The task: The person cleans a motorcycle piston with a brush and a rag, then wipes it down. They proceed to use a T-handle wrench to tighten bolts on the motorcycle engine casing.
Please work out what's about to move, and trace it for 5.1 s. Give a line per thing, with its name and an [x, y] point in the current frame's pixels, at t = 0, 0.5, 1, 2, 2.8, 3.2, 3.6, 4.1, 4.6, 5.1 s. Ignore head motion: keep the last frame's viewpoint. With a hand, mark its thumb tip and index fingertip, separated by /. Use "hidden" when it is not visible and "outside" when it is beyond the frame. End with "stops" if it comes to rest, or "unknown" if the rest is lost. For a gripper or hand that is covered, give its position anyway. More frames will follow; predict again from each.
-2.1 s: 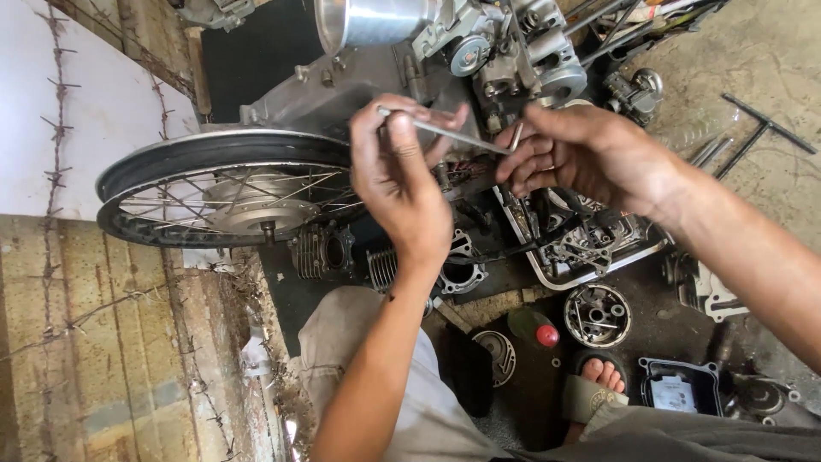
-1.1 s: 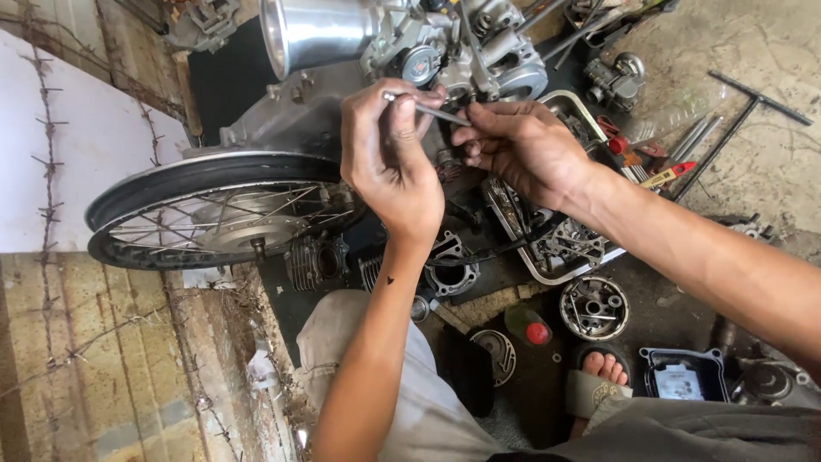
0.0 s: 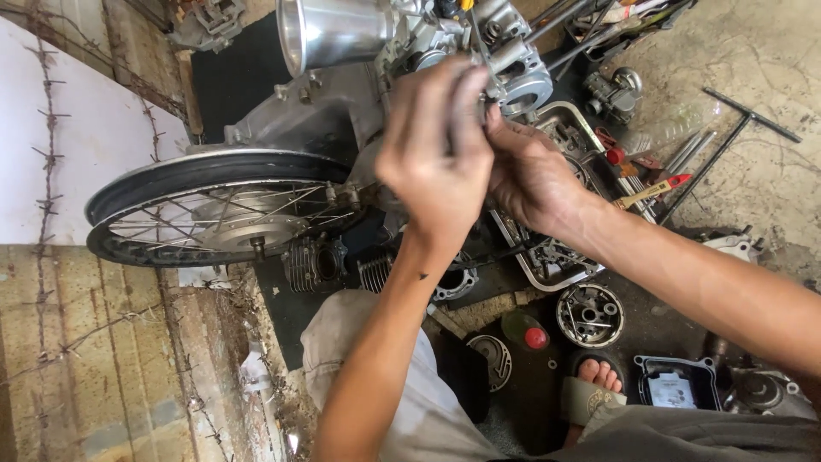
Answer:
silver L-shaped hex key: [473, 108] [443, 133] [439, 136] [421, 187] [424, 220] [442, 257] [507, 227] [486, 203] [469, 196] [475, 197]
left hand: [457, 72]/[454, 55] [410, 138]/[392, 150] [404, 151]/[388, 174] [320, 160]/[358, 161] [367, 156]/[403, 178] [432, 147]/[458, 184] [461, 129]/[477, 144] [469, 110]/[468, 127] [460, 116]/[463, 133] [452, 118]/[469, 135]
right hand: [491, 116]/[473, 122] [513, 95]/[488, 112] [504, 101]/[483, 102] [502, 109]/[493, 114] [487, 114]/[491, 122] [465, 117]/[478, 100] [498, 96]/[483, 105] [499, 121]/[501, 101] [480, 112]/[477, 107] [475, 126]/[481, 112]

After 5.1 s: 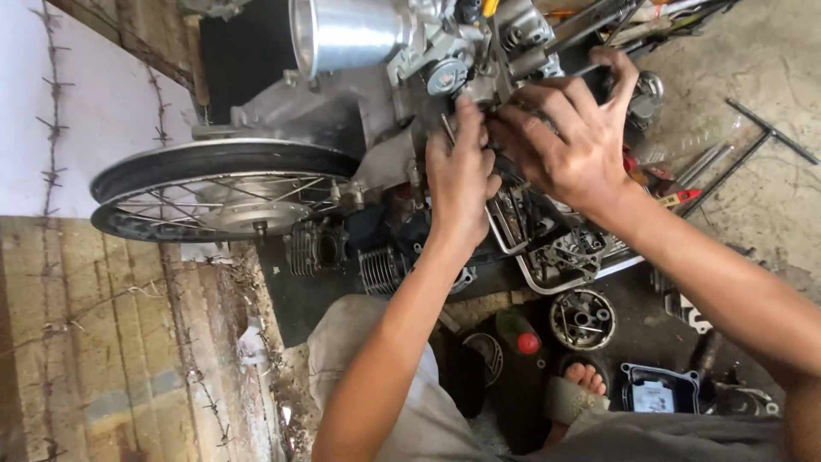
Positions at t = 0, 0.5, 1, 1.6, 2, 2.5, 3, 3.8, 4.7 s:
left hand: [465, 105]/[481, 124] [465, 112]/[479, 125] [470, 111]/[478, 124] [482, 121]/[479, 129] [477, 114]/[484, 128] [476, 109]/[490, 126] [510, 116]/[491, 127] [498, 117]/[486, 130] [478, 125]/[475, 125]
right hand: [488, 115]/[497, 102] [494, 118]/[499, 108] [498, 119]/[490, 108] [509, 149]/[501, 140] [526, 154]/[512, 137] [524, 130]/[516, 133] [564, 62]/[538, 50] [554, 82]/[528, 74] [490, 105]/[493, 89]

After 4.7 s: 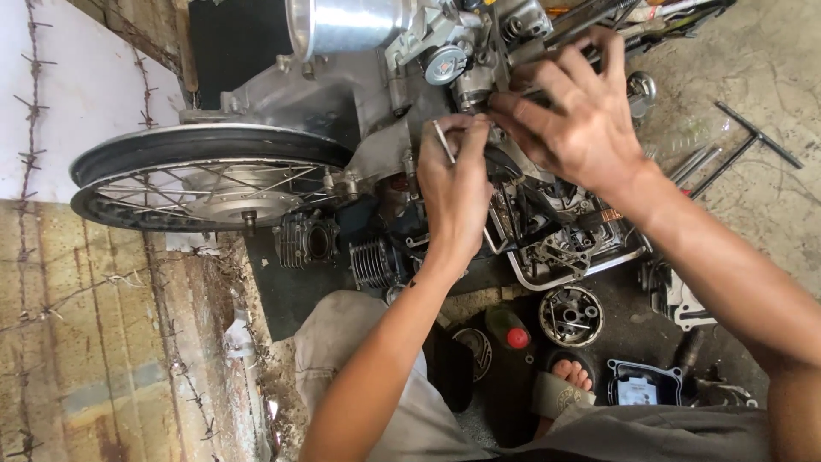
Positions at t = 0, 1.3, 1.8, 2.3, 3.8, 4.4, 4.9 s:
left hand: [481, 123]/[476, 125] [466, 122]/[459, 127] [461, 121]/[457, 130] [462, 121]/[453, 127] [471, 124]/[473, 138] [470, 121]/[468, 132] [472, 121]/[467, 128]
right hand: [490, 105]/[494, 89] [490, 103]/[493, 95] [486, 108]/[483, 99] [488, 109]/[482, 100] [497, 125]/[485, 114] [493, 114]/[494, 96] [494, 111]/[502, 94]

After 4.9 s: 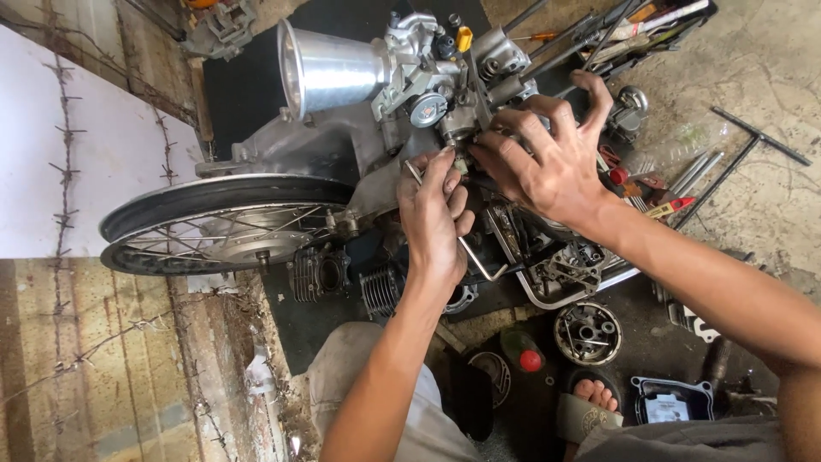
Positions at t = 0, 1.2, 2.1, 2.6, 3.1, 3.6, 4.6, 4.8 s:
silver L-shaped hex key: [453, 227] [457, 222] [457, 226] [454, 219] [461, 208] [458, 209] [460, 210] [464, 206]
left hand: [444, 154]/[441, 160] [449, 151]/[450, 157] [451, 153]/[454, 162] [459, 147]/[454, 153] [441, 138]/[459, 146] [444, 138]/[454, 148] [456, 135]/[455, 146] [458, 136]/[458, 141]
right hand: [468, 139]/[474, 123] [483, 144]/[472, 132] [477, 148]/[466, 145] [473, 139]/[465, 134] [472, 129]/[462, 126] [469, 140]/[474, 119] [469, 149]/[461, 148] [480, 146]/[470, 142]

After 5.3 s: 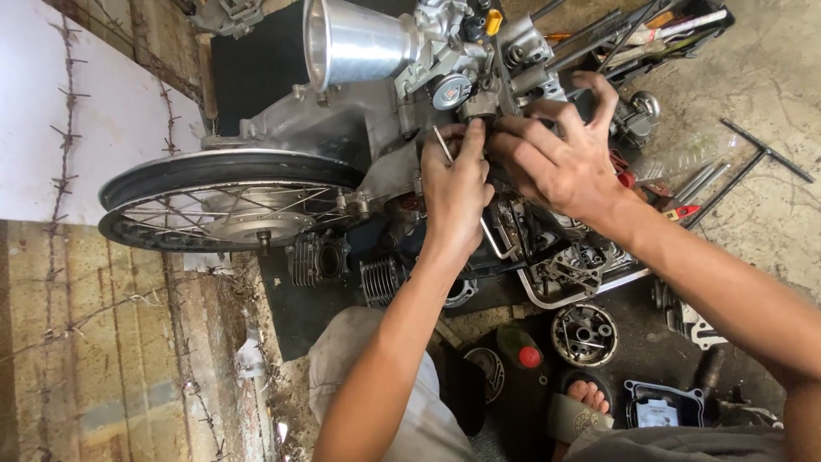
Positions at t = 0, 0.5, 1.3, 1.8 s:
right hand: [489, 139]/[487, 131] [493, 149]/[487, 139] [494, 153]/[498, 152] [496, 153]/[492, 142]

